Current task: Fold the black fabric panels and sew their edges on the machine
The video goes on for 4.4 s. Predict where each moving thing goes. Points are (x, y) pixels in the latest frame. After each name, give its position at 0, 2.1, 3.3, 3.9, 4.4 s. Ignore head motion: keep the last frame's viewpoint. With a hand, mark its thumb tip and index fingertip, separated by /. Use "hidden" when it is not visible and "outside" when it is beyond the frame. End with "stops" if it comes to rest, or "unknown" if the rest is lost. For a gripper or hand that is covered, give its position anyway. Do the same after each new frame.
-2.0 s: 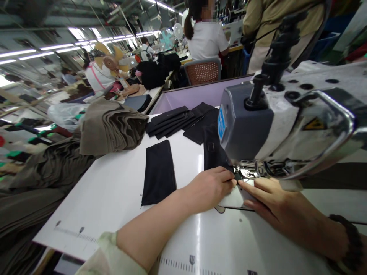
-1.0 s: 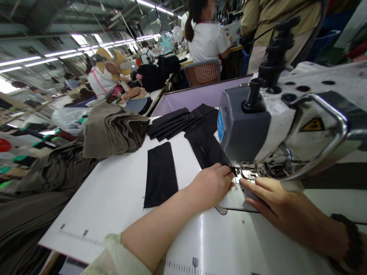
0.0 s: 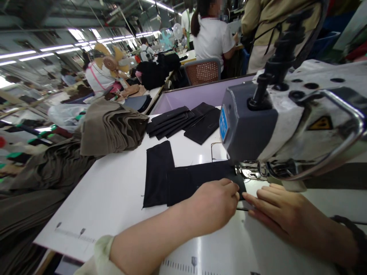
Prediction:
black and olive fabric panel: hidden outside outside (262, 263) (262, 235)
left hand: (238, 205)/(234, 205) (204, 192)/(213, 184) outside/(295, 266) outside (204, 229)/(216, 232)
right hand: (253, 209)/(246, 202) (301, 187)/(289, 185) outside outside (312, 261)/(294, 223)

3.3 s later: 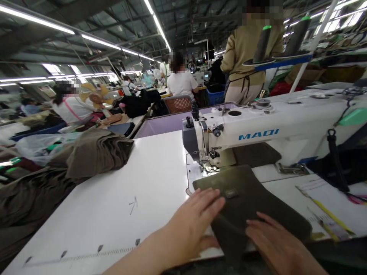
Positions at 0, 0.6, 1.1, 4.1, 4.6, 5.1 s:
black and olive fabric panel: (247, 205) (215, 218) (214, 201) (211, 210) (212, 212) (210, 209)
left hand: (215, 238)/(220, 200) (182, 236)/(194, 231) (181, 210)/(188, 209) (177, 213)/(182, 204) (180, 212)/(181, 206) (206, 215)/(200, 201)
right hand: (268, 236)/(247, 231) (258, 237)/(248, 233) (236, 204)/(233, 192) unknown

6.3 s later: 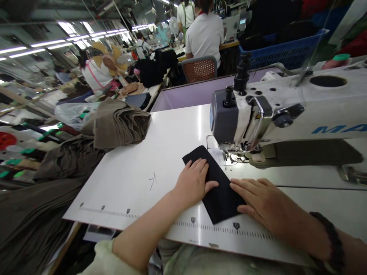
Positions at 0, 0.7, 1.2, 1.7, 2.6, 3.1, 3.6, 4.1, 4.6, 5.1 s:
black and olive fabric panel: (214, 183) (218, 156) (219, 154) (218, 153) (211, 142) (209, 137) (206, 134) (198, 172) (198, 164) (196, 153)
left hand: (219, 184)/(209, 165) (229, 169)/(225, 155) (227, 166)/(222, 155) (227, 164)/(222, 155) (224, 166)/(223, 165) (223, 162)/(222, 159) (224, 164)/(221, 160) (230, 188)/(225, 189) (222, 180)/(224, 178) (222, 163)/(224, 162)
right hand: (237, 202)/(229, 188) (236, 175)/(229, 169) (236, 172)/(228, 166) (236, 171)/(228, 164) (234, 173)/(229, 165) (234, 172)/(228, 163) (235, 170)/(229, 163) (238, 187)/(240, 192) (235, 180)/(233, 180) (234, 172)/(230, 166)

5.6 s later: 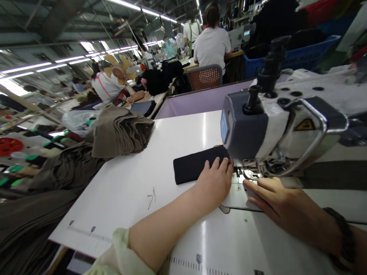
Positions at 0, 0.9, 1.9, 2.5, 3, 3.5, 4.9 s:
black and olive fabric panel: (200, 164) (225, 190) (225, 166) (226, 164) (223, 164) (220, 152) (207, 185)
left hand: (229, 177)/(232, 169) (234, 219)/(232, 195) (241, 193)/(237, 173) (240, 190)/(236, 173) (242, 200)/(241, 198) (238, 184)/(237, 183) (242, 215)/(242, 211)
right hand: (252, 195)/(245, 184) (259, 207)/(251, 202) (256, 198)/(245, 191) (255, 197)/(244, 189) (255, 204)/(251, 203) (252, 192)/(243, 183) (258, 215)/(253, 211)

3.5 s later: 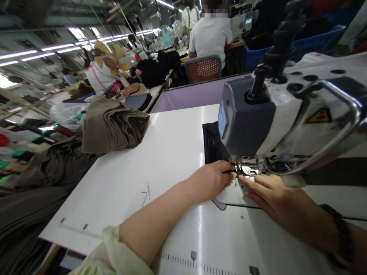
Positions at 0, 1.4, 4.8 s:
black and olive fabric panel: (217, 148) (200, 185) (185, 112)
left hand: (235, 181)/(234, 180) (239, 213)/(238, 208) (203, 263)/(207, 269)
right hand: (250, 190)/(240, 180) (256, 214)/(249, 209) unknown

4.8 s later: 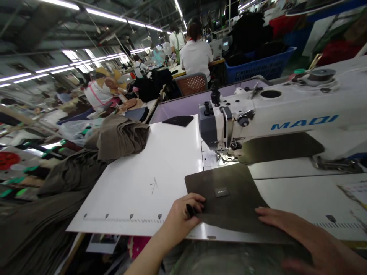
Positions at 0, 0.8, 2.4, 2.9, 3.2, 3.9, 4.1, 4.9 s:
black and olive fabric panel: (229, 200) (223, 187) (223, 189) (222, 190) (221, 187) (220, 185) (220, 185) (212, 178)
left hand: (197, 216)/(199, 217) (192, 189)/(198, 180) (192, 190)/(195, 183) (193, 188)/(196, 183) (193, 183)/(196, 183) (221, 190)/(206, 173) (219, 188)/(203, 170) (208, 175)/(201, 163)

